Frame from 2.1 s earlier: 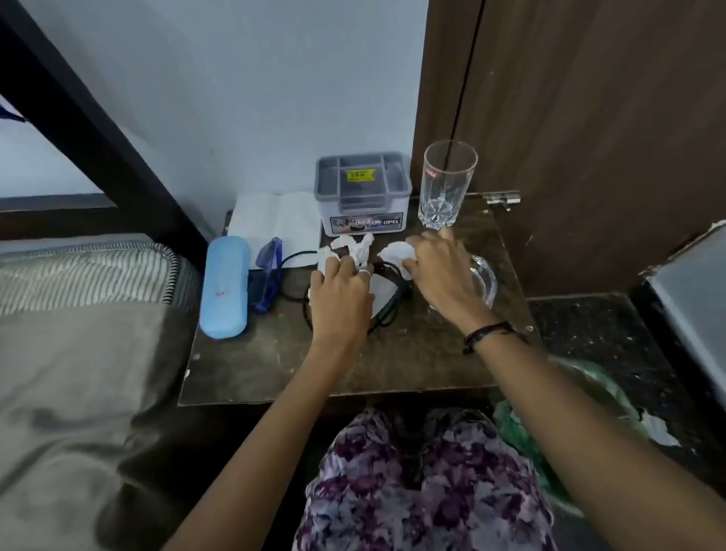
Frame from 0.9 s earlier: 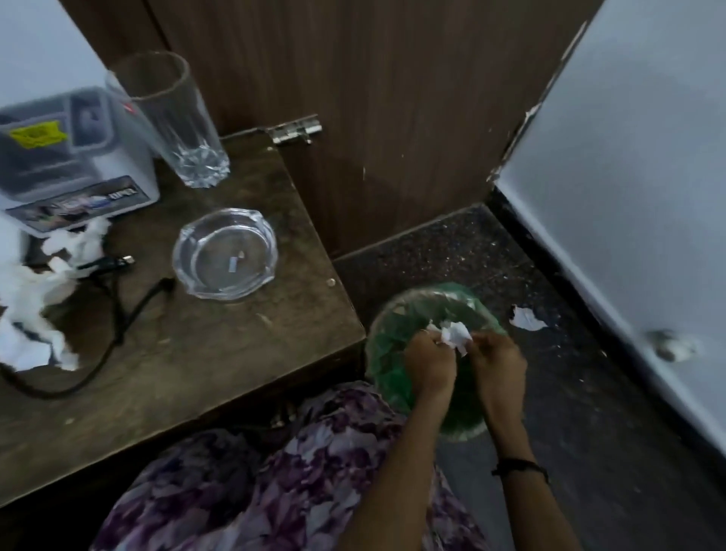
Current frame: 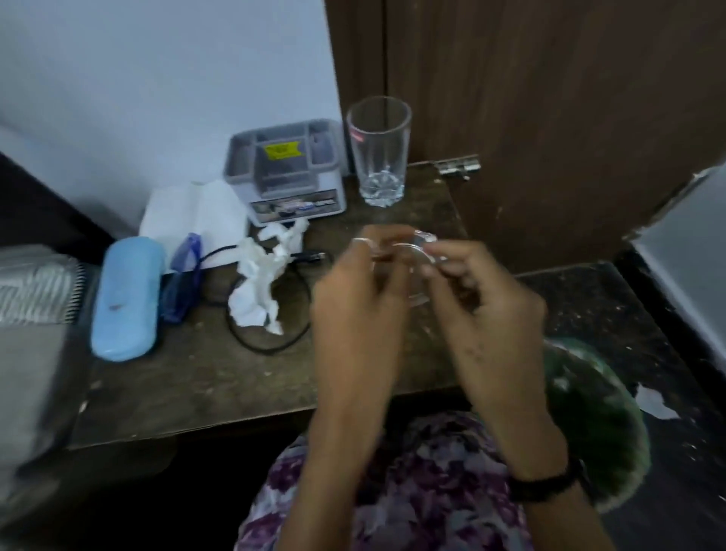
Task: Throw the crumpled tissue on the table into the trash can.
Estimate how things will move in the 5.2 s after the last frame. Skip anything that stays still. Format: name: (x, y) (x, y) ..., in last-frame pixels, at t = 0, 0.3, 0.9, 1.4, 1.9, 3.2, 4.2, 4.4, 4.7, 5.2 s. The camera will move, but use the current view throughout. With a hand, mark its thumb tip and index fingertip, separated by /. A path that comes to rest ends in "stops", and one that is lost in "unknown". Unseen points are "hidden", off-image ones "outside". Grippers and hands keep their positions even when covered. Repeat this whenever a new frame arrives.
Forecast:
large crumpled white tissue: (258, 284) (258, 284) (262, 292) (320, 254) (662, 387) hidden hidden hidden hidden hidden
twisted white tissue scrap: (285, 233) (285, 233) (285, 233) (285, 233) (285, 233) (288, 237) (659, 402) (598, 422) hidden hidden
left hand: (407, 254)/(423, 230) (235, 305)/(212, 287) (257, 288)/(264, 240) (310, 267)/(317, 251) (639, 388)/(627, 384) (262, 238)/(269, 220) (625, 389)/(613, 395) (565, 412)/(563, 416) (567, 402)/(568, 405) (440, 274)/(456, 257)
right hand: (425, 266)/(419, 245) (278, 276)/(254, 250) (302, 277)/(290, 267) (347, 251)/(335, 245) (660, 401)/(656, 407) (298, 225)/(314, 226) (657, 400)/(662, 396) (603, 420)/(604, 413) (590, 423)/(588, 409) (443, 292)/(430, 274)

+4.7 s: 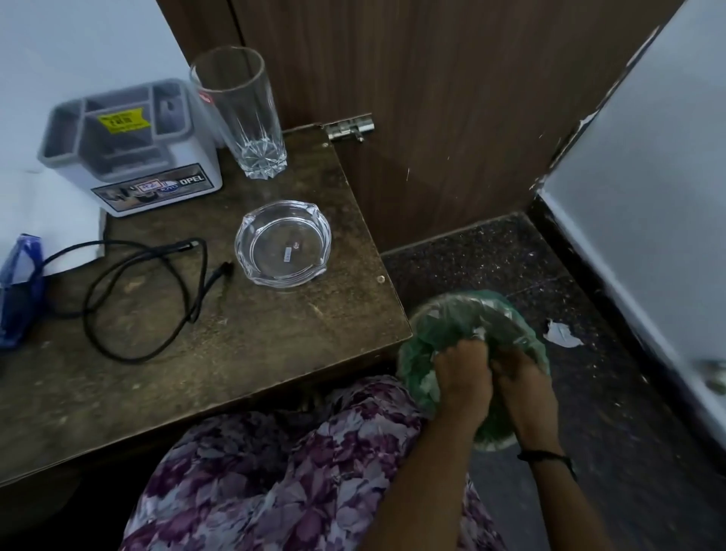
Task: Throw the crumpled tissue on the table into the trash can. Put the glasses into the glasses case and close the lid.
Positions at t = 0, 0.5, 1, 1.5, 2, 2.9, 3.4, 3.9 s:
light blue glasses case: outside outside outside outside outside (144, 301) (149, 299) (149, 292)
left hand: (470, 352)/(473, 355) (272, 248)/(288, 226) (12, 256)/(21, 242) outside outside (105, 334)/(102, 270) (133, 332)/(87, 257) (125, 327)/(77, 255)
right hand: (494, 367)/(493, 354) (285, 267)/(267, 249) (35, 242)/(18, 237) outside (19, 271)/(11, 263) (162, 315)/(127, 262) (152, 319)/(135, 272) (130, 307)/(111, 270)

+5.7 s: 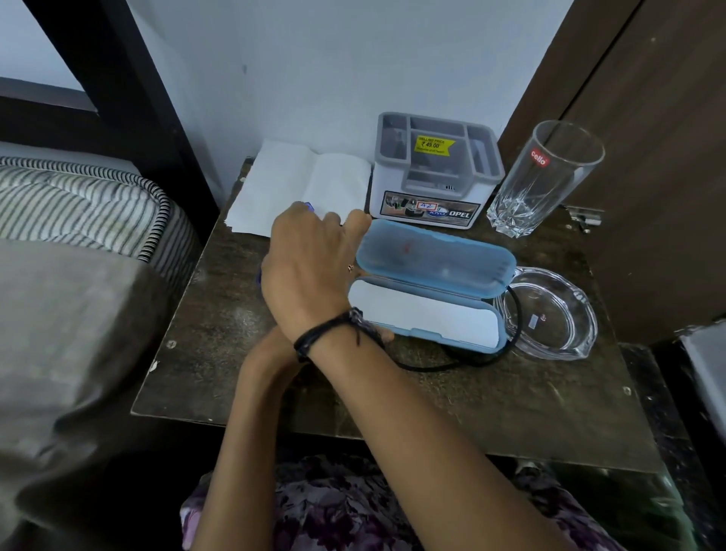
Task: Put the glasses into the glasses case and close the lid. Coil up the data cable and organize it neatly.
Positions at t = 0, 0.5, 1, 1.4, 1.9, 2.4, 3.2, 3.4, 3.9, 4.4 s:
light blue glasses case: hidden (402, 291) (427, 285) (429, 282) (422, 273) (427, 261) (304, 232) (258, 246) (249, 269) (249, 269)
blue-framed sunglasses: hidden (342, 198) (439, 290) (421, 304) hidden hidden hidden hidden hidden hidden
black data cable: (442, 361) (442, 361) (442, 361) (442, 361) (442, 361) (442, 361) (442, 361) (442, 361) (442, 361) (403, 301)

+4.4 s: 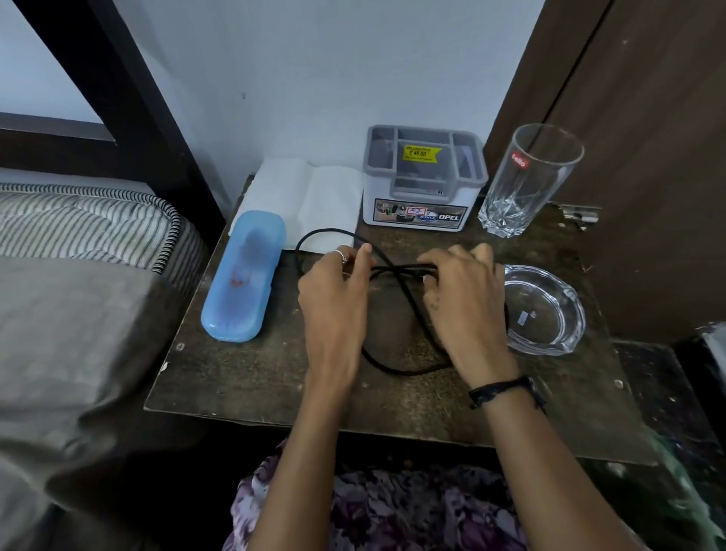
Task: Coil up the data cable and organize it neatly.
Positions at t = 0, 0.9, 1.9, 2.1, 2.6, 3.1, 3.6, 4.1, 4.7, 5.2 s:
black data cable: (406, 304) (398, 306) (384, 308) (399, 267) (370, 265) (346, 302) (392, 291) (385, 270) (370, 277) (414, 235)
left hand: (363, 238)/(372, 267) (379, 260)/(398, 265) (349, 229)/(352, 198) (369, 248)/(387, 254) (364, 247)/(408, 231) (310, 220)/(309, 192) (385, 262)/(372, 284) (363, 231)/(395, 233) (345, 244)/(305, 186) (386, 259)/(387, 270)
right hand: (432, 275)/(421, 254) (390, 242)/(384, 254) (355, 317)/(355, 325) (403, 258)/(414, 286) (393, 235)/(375, 251) (342, 314)/(341, 339) (413, 263)/(394, 255) (389, 271)/(381, 258) (379, 301)/(368, 262) (450, 227)/(395, 216)

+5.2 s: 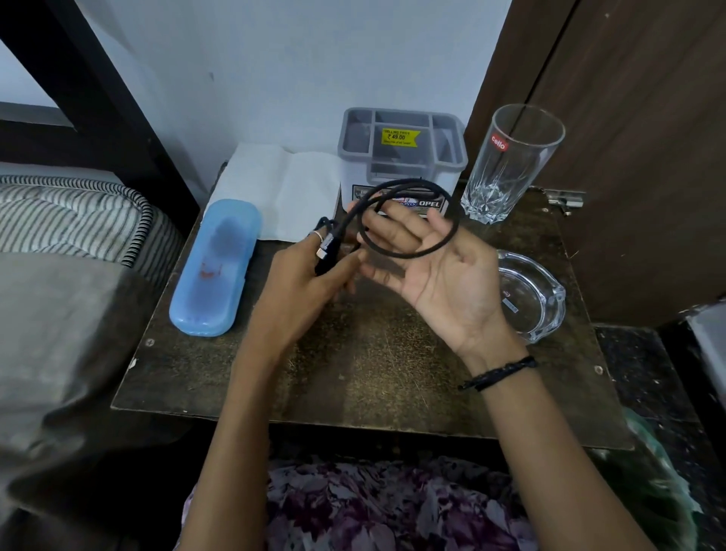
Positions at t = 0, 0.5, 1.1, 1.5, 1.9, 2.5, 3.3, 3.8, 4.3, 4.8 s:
black data cable: (380, 222) (357, 265) (316, 234) (308, 232) (328, 247) (330, 247) (296, 240) (379, 262) (368, 269) (319, 240)
left hand: (361, 247)/(361, 259) (363, 267)/(369, 315) (265, 204)/(274, 234) (246, 210)/(253, 227) (303, 212)/(322, 242) (329, 222)/(366, 218) (299, 213)/(301, 182) (383, 253)/(386, 280) (357, 237)/(384, 263) (311, 215)/(326, 186)
right hand: (424, 213)/(368, 202) (420, 214)/(429, 200) (380, 226)/(386, 240) (447, 209)/(430, 220) (390, 220)/(372, 237) (359, 233)/(335, 238) (327, 304)/(329, 313) (370, 248)/(384, 255) (369, 242)/(357, 233) (327, 321)/(339, 280)

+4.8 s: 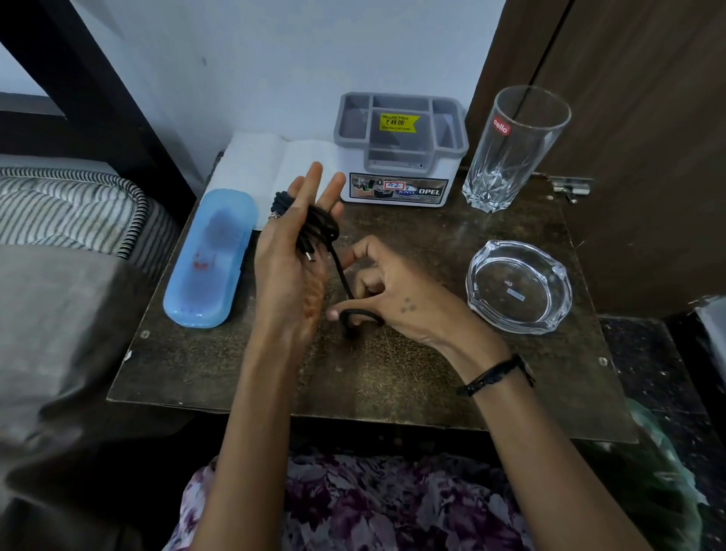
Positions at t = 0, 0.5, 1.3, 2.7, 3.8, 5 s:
black data cable: (314, 229) (330, 229) (380, 254) (377, 245) (348, 236) (373, 253)
left hand: (306, 204)/(320, 173) (332, 215)/(339, 179) (418, 250)/(414, 289) (372, 219)/(392, 201) (343, 213)/(356, 209) (375, 236)/(378, 219)
right hand: (323, 313)/(335, 271) (415, 199)/(385, 276) (411, 198)/(388, 198) (432, 200)/(428, 203) (368, 236)/(356, 233) (385, 212)/(375, 234)

